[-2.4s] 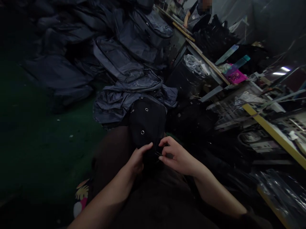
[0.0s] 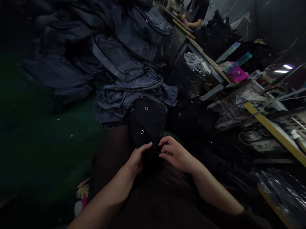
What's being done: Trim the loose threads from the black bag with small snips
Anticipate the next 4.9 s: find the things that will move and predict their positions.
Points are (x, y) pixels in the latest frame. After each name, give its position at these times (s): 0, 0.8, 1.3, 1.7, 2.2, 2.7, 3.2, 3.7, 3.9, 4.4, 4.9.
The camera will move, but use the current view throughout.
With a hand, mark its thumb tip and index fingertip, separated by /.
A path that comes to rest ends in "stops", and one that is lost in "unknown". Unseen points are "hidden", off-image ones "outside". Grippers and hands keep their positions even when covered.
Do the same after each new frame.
small thread snips: (163, 153) (163, 154) (163, 154) (162, 154) (167, 144) (162, 153) (162, 154) (186, 141) (190, 137) (164, 153) (162, 154)
right hand: (161, 156)/(163, 158) (162, 158)/(163, 159) (162, 157)/(163, 158) (160, 156)/(162, 158) (167, 142)/(164, 143) (153, 158)/(157, 155) (157, 157)/(160, 159) (176, 139)/(177, 141) (182, 135)/(182, 129) (154, 155)/(157, 151) (157, 153)/(158, 153)

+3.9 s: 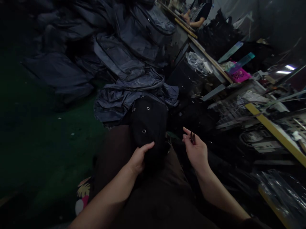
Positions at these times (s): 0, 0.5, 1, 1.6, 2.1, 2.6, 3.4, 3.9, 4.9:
small thread snips: (193, 138) (166, 154) (164, 154) (183, 143) (168, 156) (166, 156) (167, 159) (168, 155) (166, 156)
right hand: (184, 136)/(184, 130) (156, 156)/(159, 152) (159, 153)/(160, 154) (176, 141)/(175, 134) (162, 155)/(158, 152) (160, 156)/(158, 153) (162, 160)/(159, 157) (162, 156)/(161, 154) (161, 156)/(159, 152)

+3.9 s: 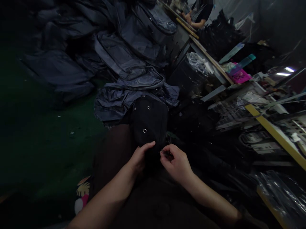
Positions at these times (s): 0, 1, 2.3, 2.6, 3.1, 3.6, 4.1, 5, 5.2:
small thread snips: (169, 155) (167, 155) (184, 141) (184, 142) (170, 155) (166, 158) (171, 162) (162, 167) (170, 161)
right hand: (163, 155)/(162, 154) (162, 156)/(160, 152) (179, 140)/(179, 139) (177, 140)/(177, 141) (160, 155)/(161, 152) (159, 159)/(159, 160) (163, 164)/(162, 160) (157, 166)/(160, 169) (163, 161)/(162, 162)

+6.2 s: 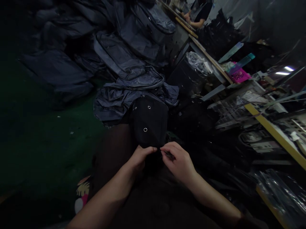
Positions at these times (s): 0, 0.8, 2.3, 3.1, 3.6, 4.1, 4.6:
small thread snips: (170, 156) (169, 155) (160, 154) (189, 139) (169, 155) (168, 149) (169, 147)
right hand: (166, 155)/(160, 150) (165, 154)/(160, 150) (161, 151)/(161, 151) (184, 137)/(185, 138) (165, 156)/(161, 152) (165, 148)/(164, 147) (170, 148)/(167, 149)

